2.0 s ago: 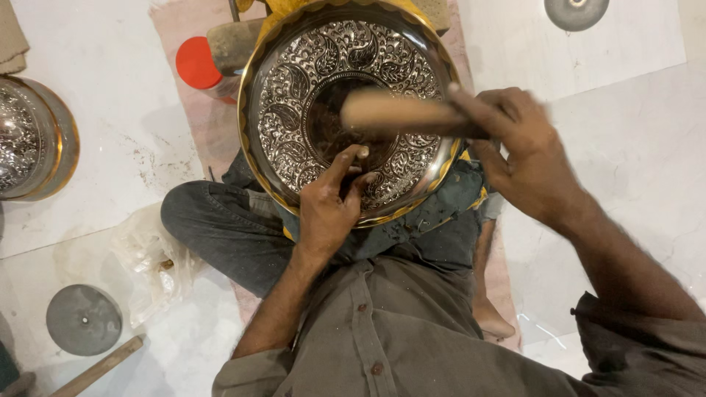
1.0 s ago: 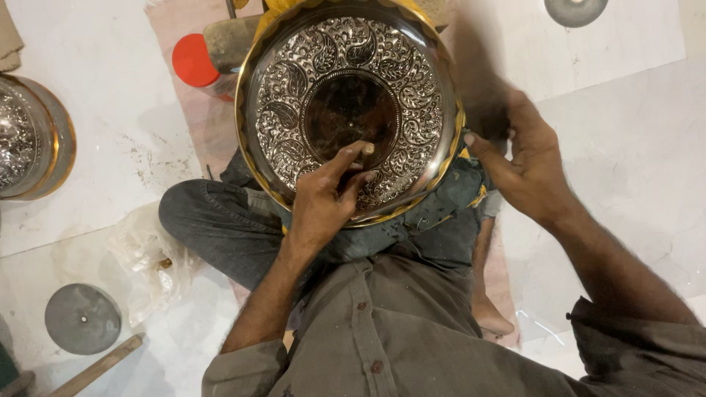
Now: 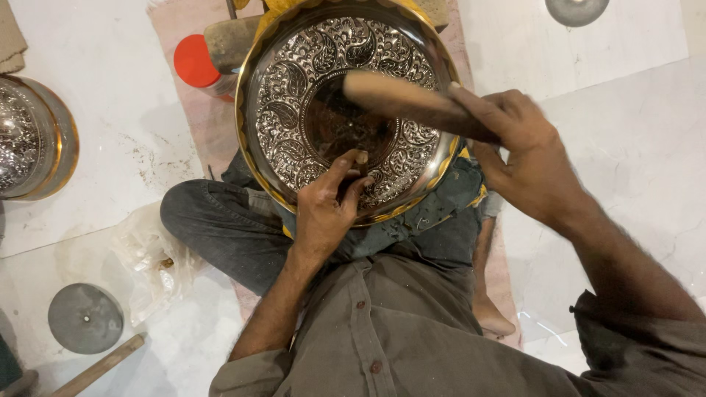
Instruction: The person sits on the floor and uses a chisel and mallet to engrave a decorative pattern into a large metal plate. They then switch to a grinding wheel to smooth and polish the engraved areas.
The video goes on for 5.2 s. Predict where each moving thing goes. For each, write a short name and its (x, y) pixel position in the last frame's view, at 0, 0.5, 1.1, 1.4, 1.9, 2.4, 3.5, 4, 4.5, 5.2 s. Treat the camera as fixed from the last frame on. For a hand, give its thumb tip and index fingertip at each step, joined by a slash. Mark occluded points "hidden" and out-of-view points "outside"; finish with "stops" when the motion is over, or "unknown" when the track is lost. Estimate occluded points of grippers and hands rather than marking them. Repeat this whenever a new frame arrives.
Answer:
wooden mallet stick: (425, 106) (424, 119) (447, 141) (466, 184) (502, 185) (499, 184) (465, 185) (457, 187) (467, 188) (484, 193)
small metal chisel: (359, 164) (360, 162) (353, 153) (390, 176) (394, 176) (396, 176) (397, 177) (396, 181) (393, 179) (404, 181)
left hand: (361, 180)/(360, 148) (359, 182)/(361, 150) (363, 170)/(361, 138) (376, 188)/(403, 163) (375, 188)/(405, 164) (377, 188)/(408, 168) (383, 191)/(409, 168) (386, 199)/(411, 170) (385, 196)/(410, 165) (388, 195)/(415, 172)
right hand: (477, 145)/(457, 93) (479, 143)/(455, 94) (491, 178)/(481, 131) (484, 220)/(490, 177) (489, 219)/(515, 173) (486, 214)/(509, 171) (488, 224)/(487, 185) (482, 226)/(486, 185) (487, 225)/(486, 182) (482, 220)/(488, 187)

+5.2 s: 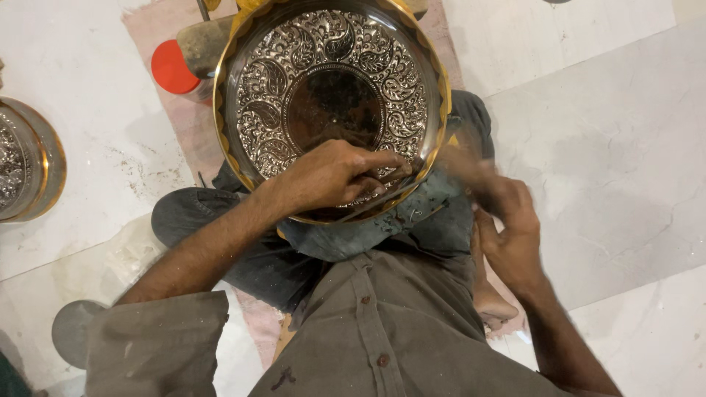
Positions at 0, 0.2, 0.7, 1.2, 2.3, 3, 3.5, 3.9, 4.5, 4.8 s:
wooden mallet stick: (477, 180) (517, 163) (495, 183) (469, 192) (515, 208) (441, 131) (445, 44) outside (541, 89) (529, 114)
small metal chisel: (395, 174) (397, 175) (400, 179) (398, 181) (401, 187) (311, 125) (309, 136) (369, 164) (425, 133) (425, 138)
left hand: (380, 190)/(406, 164) (381, 189)/(406, 164) (379, 188)/(410, 170) (381, 192)/(412, 177) (383, 198)/(413, 184) (320, 150)/(323, 110) (327, 158)/(317, 123) (389, 182)/(378, 148) (411, 152)/(439, 121) (413, 155)/(444, 123)
right hand: (476, 207)/(480, 174) (483, 206)/(504, 168) (480, 209)/(500, 178) (480, 222)/(478, 201) (483, 224)/(511, 199) (425, 171)/(441, 157) (434, 99)/(452, 77) (394, 28)/outside (506, 154)/(542, 100) (490, 164)/(505, 153)

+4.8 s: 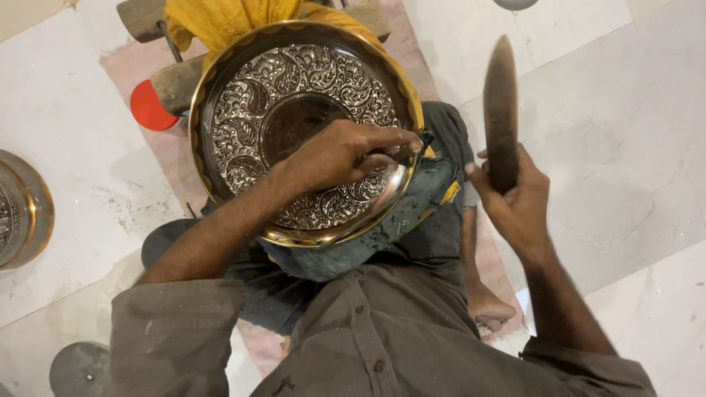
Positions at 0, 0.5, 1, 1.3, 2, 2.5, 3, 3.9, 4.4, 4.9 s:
wooden mallet stick: (501, 119) (482, 117) (444, 130) (461, 129) (445, 142) (449, 142) (452, 148) (560, 171) (475, 132) (444, 124)
small metal chisel: (403, 152) (409, 145) (408, 148) (411, 148) (407, 151) (410, 153) (413, 157) (421, 161) (408, 144) (408, 144)
left hand: (393, 169)/(420, 136) (394, 166)/(419, 131) (392, 167)/(418, 135) (396, 166)/(424, 139) (394, 167)/(409, 149) (396, 168)/(427, 148) (394, 167)/(430, 148) (392, 163)/(437, 153) (389, 159)/(419, 133) (391, 162)/(418, 135)
right hand: (469, 170)/(483, 158) (466, 154)/(475, 140) (464, 156)/(472, 147) (465, 156)/(472, 148) (466, 156)/(476, 154) (469, 162)/(473, 155) (463, 169)/(471, 164) (471, 173)/(485, 168) (465, 177)/(485, 169) (470, 165)/(479, 154)

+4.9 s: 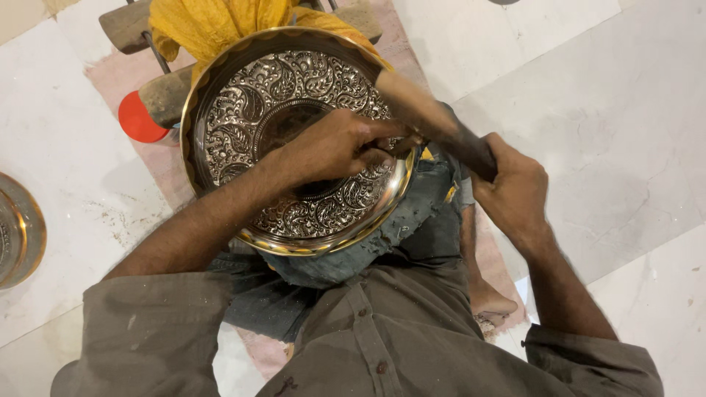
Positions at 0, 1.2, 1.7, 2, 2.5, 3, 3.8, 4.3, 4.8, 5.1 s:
wooden mallet stick: (439, 124) (578, 110) (565, 137) (478, 120) (482, 87) (445, 102) (477, 107) (480, 119) (519, 119) (515, 124)
left hand: (387, 165)/(413, 136) (396, 161)/(426, 136) (387, 159)/(428, 138) (388, 155)/(422, 134) (385, 156)/(405, 124) (387, 153)/(404, 122) (388, 156)/(412, 123) (389, 154)/(417, 124) (380, 150)/(416, 126) (380, 151)/(416, 127)
right hand: (467, 164)/(475, 152) (469, 159)/(478, 166) (475, 163)/(484, 167) (461, 175)/(473, 170) (464, 141)/(475, 132) (466, 142)/(474, 131) (463, 150)/(471, 145) (462, 157)/(472, 153) (468, 160)/(479, 159) (464, 167)/(473, 168)

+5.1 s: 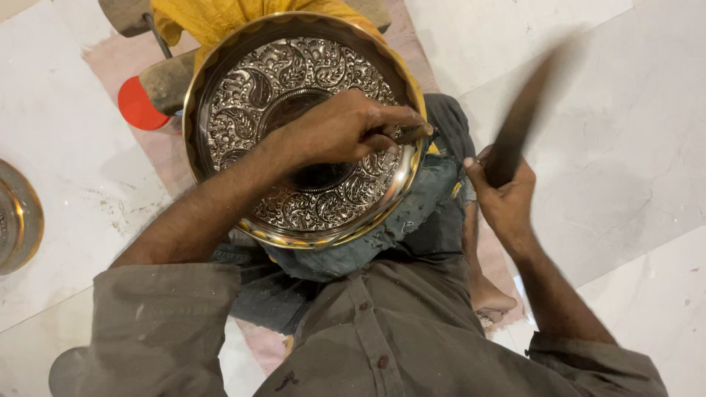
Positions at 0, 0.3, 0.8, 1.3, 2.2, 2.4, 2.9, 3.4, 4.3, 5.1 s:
wooden mallet stick: (522, 119) (457, 139) (467, 147) (489, 135) (519, 100) (544, 91) (526, 110) (503, 154) (583, 149) (473, 91)
small metal chisel: (415, 133) (410, 135) (411, 138) (404, 131) (406, 128) (407, 130) (409, 132) (413, 133) (413, 137) (378, 128)
left hand: (384, 144)/(421, 120) (387, 147)/(423, 123) (388, 146)/(424, 126) (391, 150)/(416, 117) (390, 147)/(419, 112) (392, 146)/(419, 110) (395, 149)/(422, 115) (386, 144)/(424, 115) (383, 147)/(420, 125) (377, 150)/(381, 113)
right hand: (468, 162)/(478, 163) (474, 165)/(486, 166) (477, 179)/(489, 175) (463, 180)/(473, 173) (475, 149)/(486, 144) (471, 155)/(483, 148) (473, 158)/(485, 162) (481, 167)/(493, 173) (490, 176)/(501, 181) (460, 142)/(476, 135)

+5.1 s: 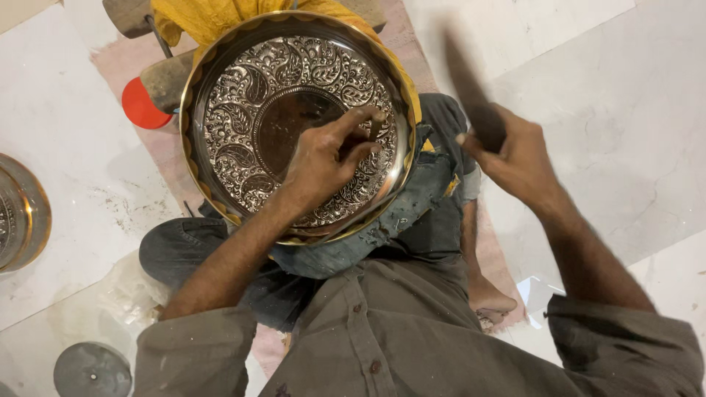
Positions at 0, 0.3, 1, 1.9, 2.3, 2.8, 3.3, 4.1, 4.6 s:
wooden mallet stick: (471, 90) (412, 87) (439, 60) (410, 106) (481, 60) (487, 79) (502, 97) (448, 107) (424, 100)
small metal chisel: (375, 127) (372, 123) (376, 124) (380, 131) (386, 128) (389, 129) (391, 131) (376, 130) (373, 128)
left hand: (375, 149)/(378, 112) (374, 143)/(373, 106) (378, 147)/(381, 108) (379, 150)/(385, 116) (381, 147)/(395, 112) (380, 149)/(398, 118) (377, 152)/(393, 120) (374, 152)/(383, 113) (375, 147)/(371, 127)
right hand: (458, 142)/(474, 134) (448, 122)/(452, 102) (442, 104)/(449, 88) (449, 119)/(452, 101) (448, 126)/(455, 115) (455, 132)/(464, 130) (463, 140)/(475, 136) (474, 151)/(479, 103) (473, 121)/(448, 81)

